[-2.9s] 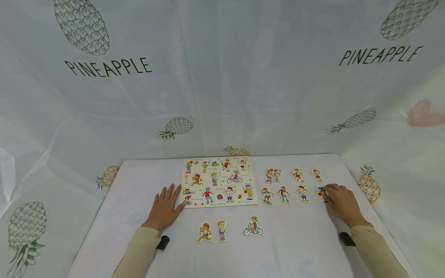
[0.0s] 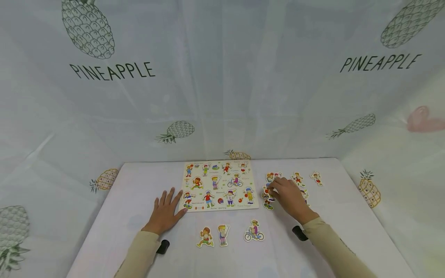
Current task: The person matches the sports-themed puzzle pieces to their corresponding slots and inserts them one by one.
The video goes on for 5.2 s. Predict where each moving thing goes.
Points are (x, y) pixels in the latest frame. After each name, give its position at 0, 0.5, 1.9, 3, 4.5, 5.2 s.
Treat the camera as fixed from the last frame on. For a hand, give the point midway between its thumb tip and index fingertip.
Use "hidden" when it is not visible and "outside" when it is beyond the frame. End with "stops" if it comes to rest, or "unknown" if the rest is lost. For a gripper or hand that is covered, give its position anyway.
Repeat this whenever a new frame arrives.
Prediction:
puzzle piece of blue-capped child with ball: (267, 192) (257, 195) (249, 197) stops
puzzle piece of purple-capped child in white shirt: (303, 197) (303, 197) (303, 197) hidden (303, 197) (292, 193)
right hand: (272, 193) (258, 196) (250, 197) (292, 198) (306, 199) (295, 194)

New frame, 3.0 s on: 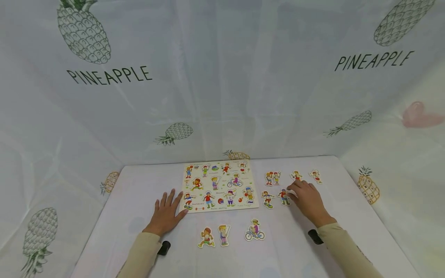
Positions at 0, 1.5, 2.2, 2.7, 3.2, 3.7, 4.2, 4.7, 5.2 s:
puzzle piece of purple-capped child in white shirt: hidden (303, 196) (292, 192) (266, 195) (249, 196) (236, 196) (232, 197) stops
right hand: (292, 196) (306, 197) (294, 193) (270, 194) (249, 196) (238, 198) (232, 198) (229, 199) (229, 199)

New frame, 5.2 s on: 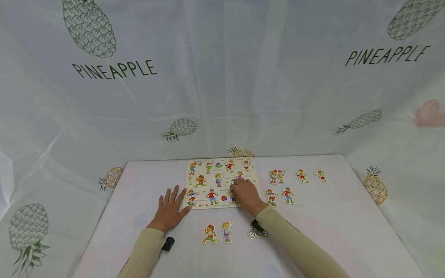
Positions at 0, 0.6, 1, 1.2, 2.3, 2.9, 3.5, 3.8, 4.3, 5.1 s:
puzzle piece of skater in red shirt and blue trousers: (289, 195) (289, 195) hidden hidden (289, 195) (283, 191) (266, 191) (253, 189) (231, 193) (214, 196)
right hand: (232, 197) (246, 194) (275, 193) (285, 194) (292, 199) (287, 193) (269, 192) (255, 190) (232, 194) (214, 197)

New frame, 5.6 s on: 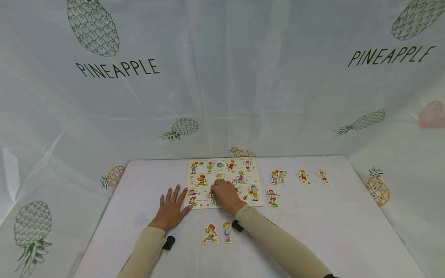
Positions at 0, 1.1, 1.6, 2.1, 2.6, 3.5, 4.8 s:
skateboarder puzzle piece: (273, 198) (273, 198) (273, 198) (273, 198) (273, 198) (273, 198) (216, 197)
right hand: (212, 198) (231, 195) (269, 193) (282, 200) (277, 201) (276, 200) (217, 198)

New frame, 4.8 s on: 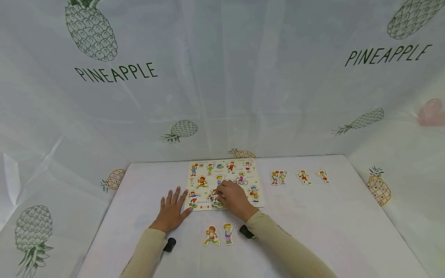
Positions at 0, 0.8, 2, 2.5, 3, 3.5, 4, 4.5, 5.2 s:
skateboarder puzzle piece: (216, 198) (197, 199) (193, 200) stops
right hand: (217, 199) (197, 200) (192, 200) (207, 194) (239, 190) (265, 194) (281, 186) (279, 181) (277, 178)

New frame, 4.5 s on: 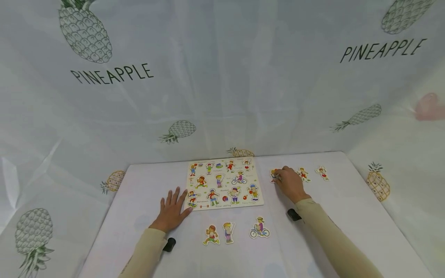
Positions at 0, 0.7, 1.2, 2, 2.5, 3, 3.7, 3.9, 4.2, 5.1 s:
puzzle piece of child in orange shirt and blue shorts: (275, 175) (273, 175) (257, 173) (229, 173) (210, 176) (199, 172) (192, 170) stops
right hand: (277, 180) (275, 176) (258, 176) (228, 177) (209, 178) (198, 174) (193, 172) (193, 171) (192, 171) (201, 169)

